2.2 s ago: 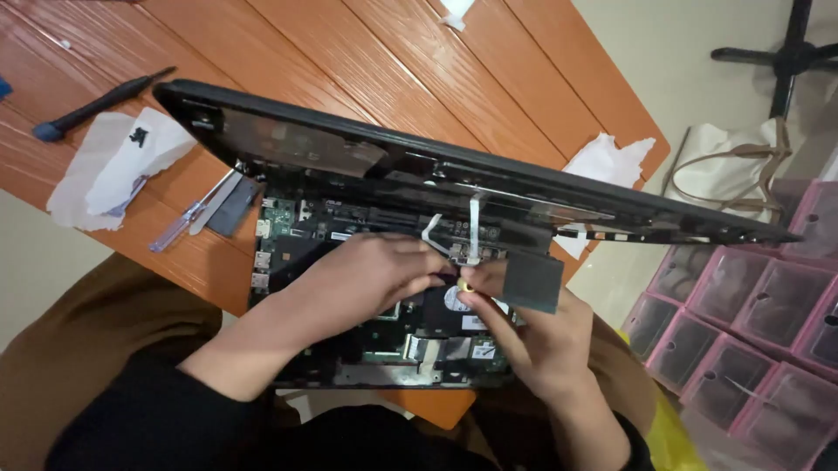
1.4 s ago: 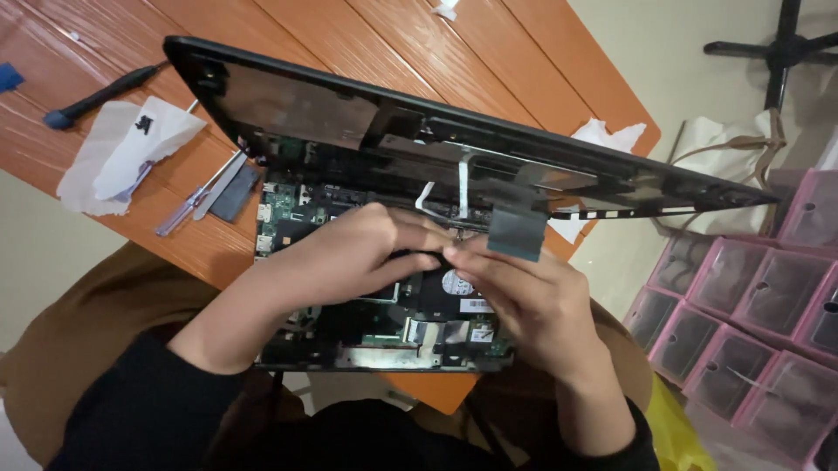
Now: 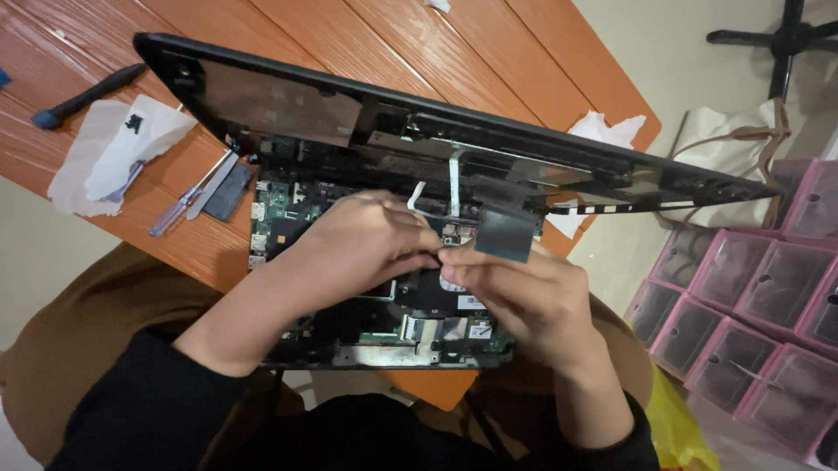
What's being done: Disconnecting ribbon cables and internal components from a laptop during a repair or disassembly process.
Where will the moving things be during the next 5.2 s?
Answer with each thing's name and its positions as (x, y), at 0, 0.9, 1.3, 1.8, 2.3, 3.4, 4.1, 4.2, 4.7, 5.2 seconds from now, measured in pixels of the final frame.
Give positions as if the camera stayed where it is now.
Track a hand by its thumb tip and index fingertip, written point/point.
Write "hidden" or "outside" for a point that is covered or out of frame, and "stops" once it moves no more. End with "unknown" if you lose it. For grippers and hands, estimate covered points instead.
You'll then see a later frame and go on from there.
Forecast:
left hand: (433, 265)/(433, 259) (436, 274)/(427, 255) (420, 270)/(427, 265) (422, 264)/(423, 256) (429, 266)/(432, 258) (430, 266)/(426, 251) (435, 270)/(429, 262) (435, 270)/(429, 259) (443, 265)/(455, 257) (426, 265)/(421, 251)
right hand: (455, 274)/(453, 287) (439, 277)/(439, 266) (450, 277)/(450, 265) (441, 276)/(435, 256) (458, 265)/(453, 250) (450, 274)/(456, 260) (446, 286)/(442, 268) (444, 291)/(443, 269) (456, 275)/(458, 263) (444, 269)/(436, 252)

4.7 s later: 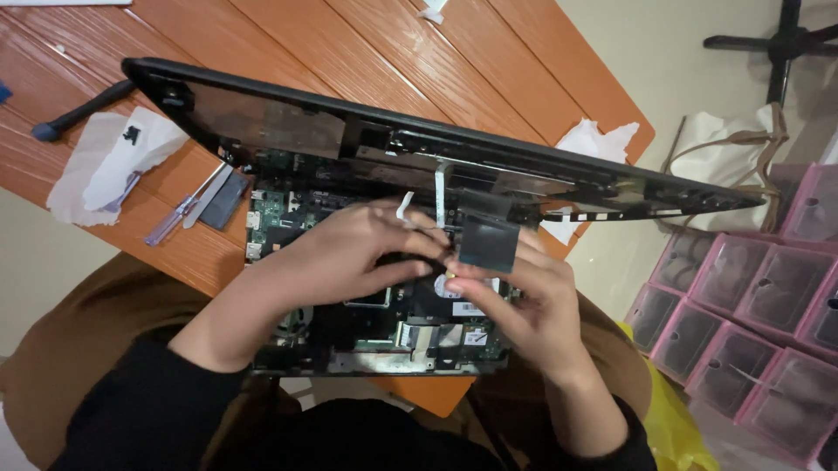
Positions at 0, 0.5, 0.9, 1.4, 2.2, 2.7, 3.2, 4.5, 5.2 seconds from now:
small black screwdriver with yellow cap: (444, 270) (426, 262) (435, 270) (432, 264) (433, 262) (436, 263) (439, 264) (448, 257) (431, 270)
left hand: (435, 273)/(448, 264) (420, 272)/(415, 259) (427, 277)/(428, 262) (434, 274)/(425, 261) (425, 267)/(420, 259) (434, 275)/(438, 254) (428, 270)/(427, 253) (425, 269)/(443, 257) (430, 274)/(421, 261)
right hand: (448, 283)/(450, 270) (436, 276)/(427, 260) (435, 285)/(432, 262) (439, 283)/(438, 275) (444, 277)/(440, 271) (445, 278)/(441, 271) (432, 280)/(435, 261) (453, 278)/(450, 278) (435, 286)/(430, 275)

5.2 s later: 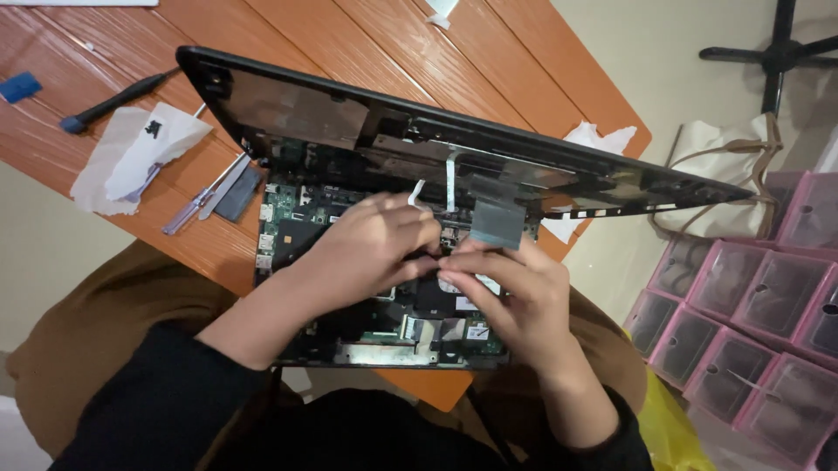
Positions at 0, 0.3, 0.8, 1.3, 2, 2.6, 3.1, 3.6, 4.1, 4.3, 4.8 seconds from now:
small black screwdriver with yellow cap: (439, 262) (436, 260) (434, 259) (407, 255) (372, 297) hidden hidden hidden hidden hidden hidden
left hand: (436, 267)/(427, 254) (431, 263)/(427, 267) (436, 264)/(418, 249) (415, 263)/(411, 251) (381, 286)/(411, 273) (354, 269)/(390, 246) (372, 273)/(394, 251) (374, 274)/(398, 248) (390, 282)/(410, 247) (414, 265)/(400, 250) (392, 276)/(378, 263)
right hand: (443, 275)/(439, 264) (446, 281)/(435, 268) (440, 276)/(439, 263) (471, 284)/(468, 252) (506, 326)/(500, 279) (504, 329)/(498, 284) (504, 327)/(497, 285) (505, 328)/(496, 286) (505, 329)/(495, 288) stops

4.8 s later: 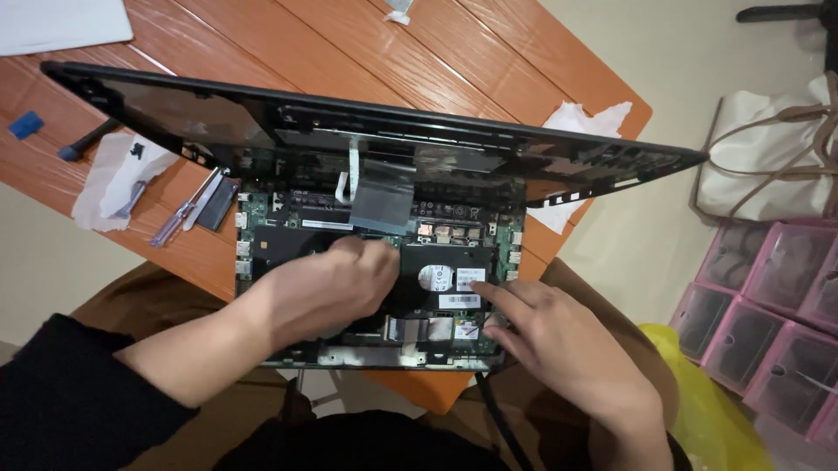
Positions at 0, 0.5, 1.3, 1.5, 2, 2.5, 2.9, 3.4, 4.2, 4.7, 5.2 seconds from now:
small black screwdriver with yellow cap: hidden hidden hidden hidden hidden hidden hidden hidden hidden (429, 322) (430, 277)
left hand: (368, 277)/(354, 265) (375, 272)/(383, 245) (328, 258)/(351, 253) (354, 265)/(358, 266) (365, 272)/(357, 264) (364, 241)/(345, 272) (364, 257)/(350, 262) (392, 260)/(357, 280) (340, 263)/(358, 261) (429, 345)/(419, 349) (398, 414)/(398, 349)
right hand: (486, 331)/(476, 290) (486, 332)/(475, 292) (477, 333)/(465, 296) (477, 334)/(464, 297) (478, 340)/(468, 301) (480, 342)/(468, 300) (478, 347)/(467, 303) (476, 345)/(463, 304) (461, 344)/(449, 300) (433, 329)/(412, 300) (431, 285)/(424, 277)

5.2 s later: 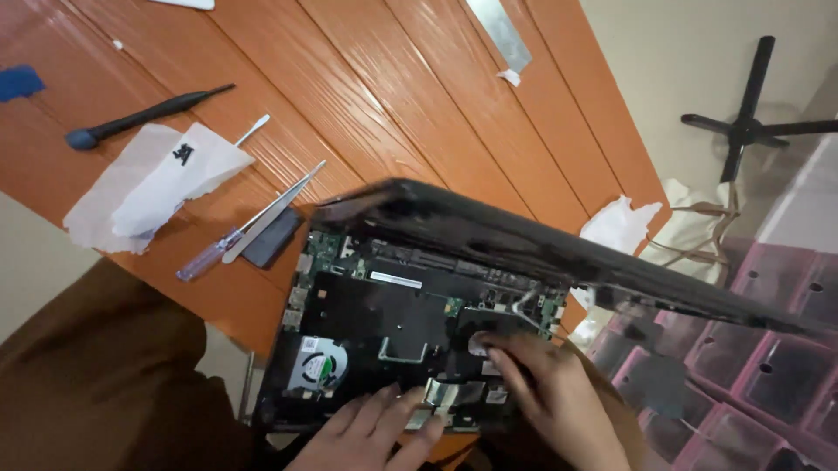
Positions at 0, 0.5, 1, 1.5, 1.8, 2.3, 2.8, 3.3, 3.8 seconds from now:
small black screwdriver with yellow cap: (487, 343) (481, 327) (482, 322) (478, 317) (479, 315) hidden hidden hidden hidden
left hand: outside/(444, 414) (389, 435)/(374, 439) (374, 440)/(363, 396) (352, 435)/(338, 386) (329, 421)/(321, 369) (330, 405)/(310, 335) (314, 399)/(291, 335) (320, 415)/(303, 343) (336, 376)/(323, 313)
right hand: (492, 355)/(476, 339) (480, 340)/(480, 321) (480, 333)/(477, 317) (480, 333)/(480, 319) (478, 328)/(481, 319) (527, 334)/(482, 309) (487, 314)/(493, 303) (487, 310)/(485, 325) (477, 320)/(479, 294)

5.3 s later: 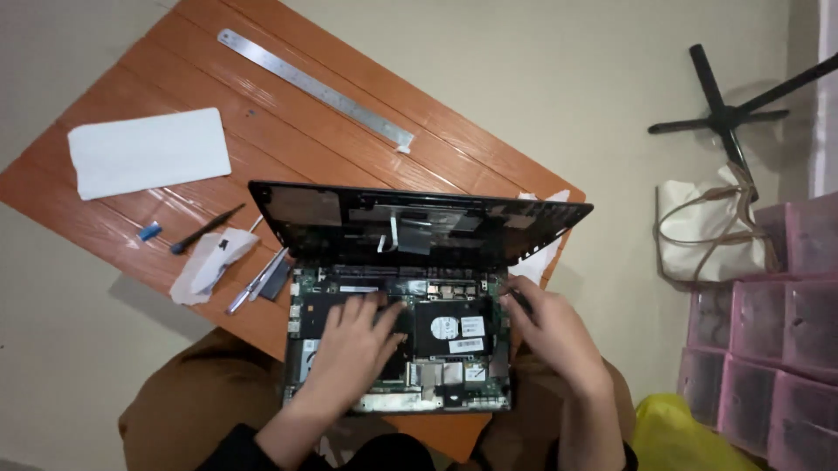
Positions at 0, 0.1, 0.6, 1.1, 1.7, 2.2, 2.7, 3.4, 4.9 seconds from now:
small black screwdriver with yellow cap: (519, 298) (520, 303) (531, 305) (542, 306) (540, 315) (547, 318) (543, 319) (503, 335) (455, 374)
left hand: (401, 337)/(402, 301) (397, 329)/(393, 298) (409, 327)/(402, 311) (464, 364)/(462, 304) (447, 368)/(448, 301) (462, 364)/(463, 302) (455, 360)/(460, 304) (385, 335)/(374, 282) (396, 373)/(406, 324)
right hand: (505, 299)/(502, 293) (506, 304)/(504, 301) (518, 308)/(512, 300) (528, 304)/(522, 296) (527, 322)/(522, 308) (532, 325)/(529, 313) (529, 324)/(525, 313) (499, 349)/(492, 331) (441, 367)/(440, 364)

